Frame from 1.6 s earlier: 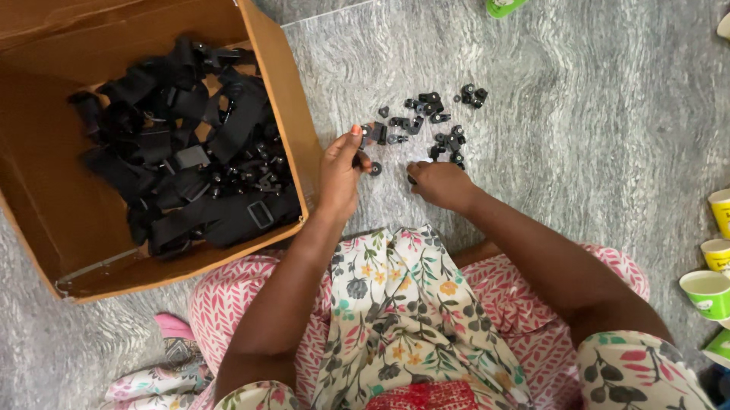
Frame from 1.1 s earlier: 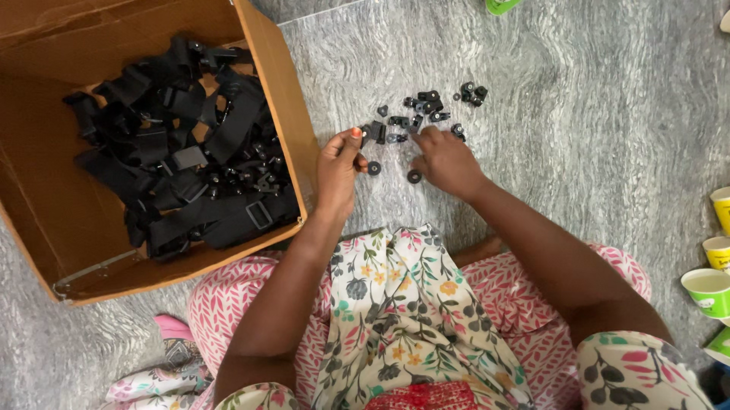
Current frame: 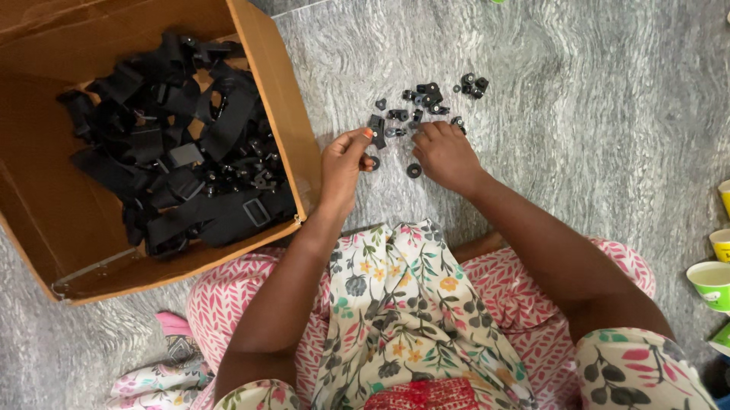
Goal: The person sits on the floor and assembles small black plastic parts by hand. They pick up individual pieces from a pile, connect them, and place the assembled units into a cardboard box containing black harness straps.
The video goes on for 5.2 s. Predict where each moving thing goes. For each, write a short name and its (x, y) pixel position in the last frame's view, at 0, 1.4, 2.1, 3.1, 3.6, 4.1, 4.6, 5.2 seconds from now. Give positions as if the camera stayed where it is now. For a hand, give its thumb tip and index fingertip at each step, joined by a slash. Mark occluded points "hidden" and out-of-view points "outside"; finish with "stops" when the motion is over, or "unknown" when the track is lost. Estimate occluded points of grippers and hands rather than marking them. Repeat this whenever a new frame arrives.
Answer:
black thumb screw: hidden (365, 150) (367, 179) (360, 166) (361, 167) (369, 168) (370, 168) (201, 148)
small black plastic mount piece: (374, 125) (394, 127) (404, 159) (398, 155) (399, 156) (406, 157) (401, 161) hidden
left hand: (367, 133)/(371, 133) (393, 138)/(389, 139) (399, 167)/(392, 159) (387, 157)/(388, 157) (385, 155)/(390, 159) (399, 166)/(397, 159) (401, 167)/(395, 161) (234, 133)/(210, 126)
right hand: (417, 153)/(417, 139) (422, 145)/(419, 131) (422, 163)/(416, 151) (416, 162)/(412, 142) (405, 170)/(407, 144) (407, 172)/(411, 152) (398, 181)/(400, 155) (414, 159)/(414, 135)

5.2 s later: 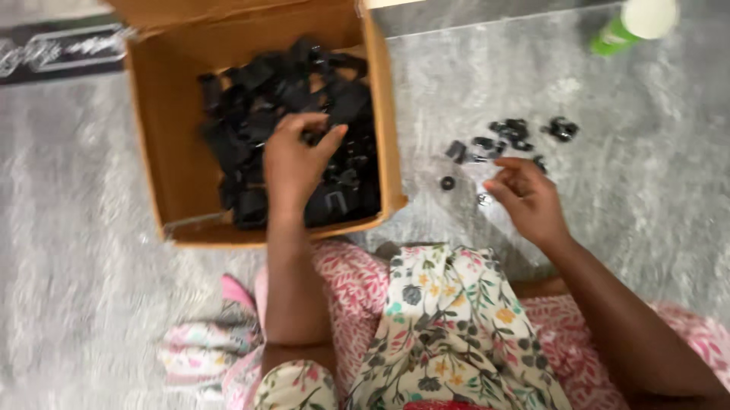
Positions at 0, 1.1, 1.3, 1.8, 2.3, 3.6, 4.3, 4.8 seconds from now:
black round plastic nut: (482, 199) (477, 200) (472, 198) (486, 184) (479, 176) (480, 189) (469, 192) (476, 186)
black thumb screw: (310, 137) (432, 160) (423, 164) (422, 167) (429, 176) (447, 196) (449, 204) (451, 193)
left hand: (341, 129)/(322, 120) (443, 165)/(444, 150) (441, 165)/(438, 156) (445, 164)/(440, 163) (458, 176)/(453, 167) (473, 201)/(480, 175) (462, 179)/(464, 206) (471, 197)/(477, 175)
right hand: (491, 187)/(495, 165) (480, 202)/(482, 191) (476, 207)/(475, 198) (485, 189)/(488, 178) (484, 179)/(484, 176) (486, 184)/(483, 210) (474, 196)/(476, 198) (485, 181)/(475, 197)

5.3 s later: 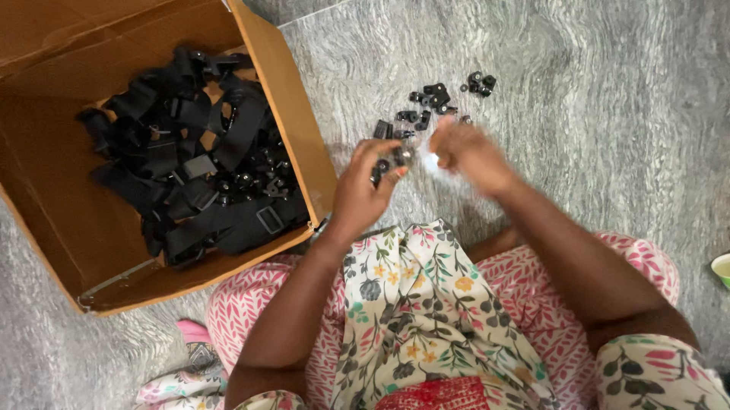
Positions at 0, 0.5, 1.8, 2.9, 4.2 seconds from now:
black round plastic nut: (401, 155) (370, 143) (381, 143) hidden hidden
black thumb screw: (379, 171) (358, 171) hidden hidden hidden
bunch of small black plastic parts: (453, 137) (453, 137) (435, 128) (208, 276) (203, 234)
left hand: (403, 170)/(397, 146) (358, 147)/(375, 141) (370, 144)/(381, 145) (209, 166)/(213, 166) (189, 161)/(189, 170)
right hand: (443, 142)/(438, 156) (471, 98)/(478, 111) (427, 138)/(433, 130) (302, 193)/(301, 184) (266, 168)/(265, 170)

